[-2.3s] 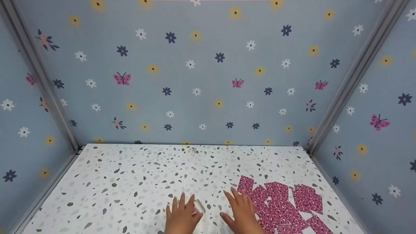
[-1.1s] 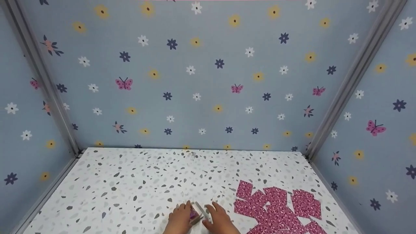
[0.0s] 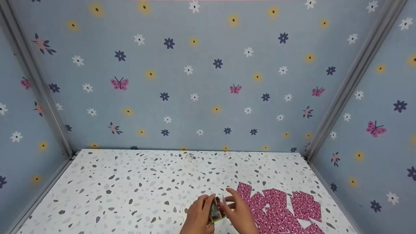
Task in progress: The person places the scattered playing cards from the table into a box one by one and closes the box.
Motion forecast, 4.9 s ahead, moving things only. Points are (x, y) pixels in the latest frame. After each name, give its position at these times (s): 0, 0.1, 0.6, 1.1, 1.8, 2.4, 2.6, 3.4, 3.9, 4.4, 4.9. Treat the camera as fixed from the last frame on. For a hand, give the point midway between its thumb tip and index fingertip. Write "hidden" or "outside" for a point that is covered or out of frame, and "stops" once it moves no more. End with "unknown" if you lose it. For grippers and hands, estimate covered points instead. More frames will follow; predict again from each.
right hand: (218, 192) (217, 193) (218, 198) (219, 198) (220, 199) (224, 201) (232, 211) outside outside outside outside

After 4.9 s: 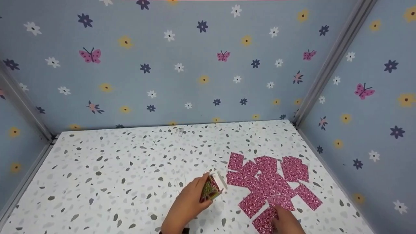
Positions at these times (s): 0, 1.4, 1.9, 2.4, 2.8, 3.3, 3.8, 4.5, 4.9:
pink patterned playing card: (265, 221) (229, 181) (230, 183) (228, 184) (228, 186) (226, 187) (224, 188) hidden hidden
right hand: (264, 213) (231, 172) (228, 173) (227, 173) (225, 176) (224, 177) (225, 181) (250, 189) (246, 202)

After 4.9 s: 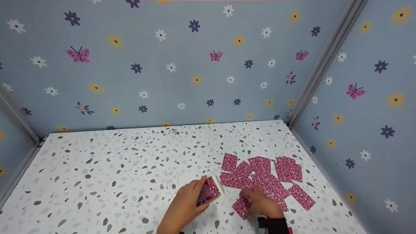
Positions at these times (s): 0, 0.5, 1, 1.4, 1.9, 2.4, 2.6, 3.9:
pink patterned playing card: (242, 207) (242, 209) (242, 213) (242, 203) (244, 196) (243, 181) (242, 176) (220, 186)
right hand: (239, 203) (239, 206) (236, 205) (231, 191) (234, 183) (241, 167) (242, 165) (219, 176)

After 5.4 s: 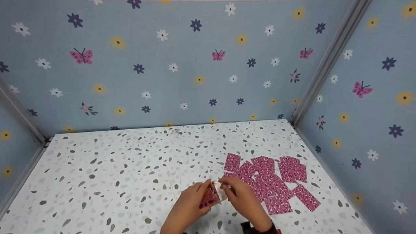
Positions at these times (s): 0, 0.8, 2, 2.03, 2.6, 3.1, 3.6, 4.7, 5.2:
pink patterned playing card: (306, 197) (306, 197) (304, 195) (304, 195) (304, 197) (309, 197) (314, 198) (260, 182) (238, 182)
right hand: (216, 181) (263, 172) (306, 192) (306, 192) (307, 198) unknown

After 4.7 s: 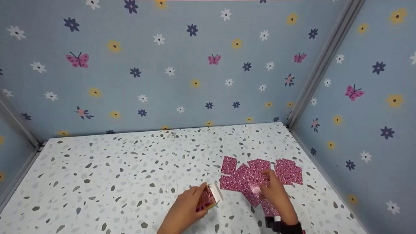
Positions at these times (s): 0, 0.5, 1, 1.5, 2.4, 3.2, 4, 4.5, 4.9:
pink patterned playing card: (256, 185) (234, 185) (227, 194) (226, 196) (218, 197) hidden hidden hidden hidden
right hand: (256, 175) (239, 176) (228, 184) (226, 184) (216, 189) (267, 180) (268, 203) (265, 205) (267, 208)

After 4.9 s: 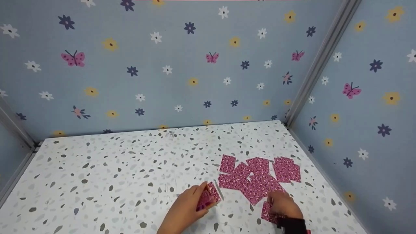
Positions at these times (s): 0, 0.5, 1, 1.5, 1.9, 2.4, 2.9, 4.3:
pink patterned playing card: (269, 213) (269, 211) (254, 194) (246, 182) (230, 184) (224, 191) (223, 192) hidden
right hand: (265, 206) (263, 193) (254, 184) (246, 172) (233, 176) (226, 178) (222, 180) (246, 174)

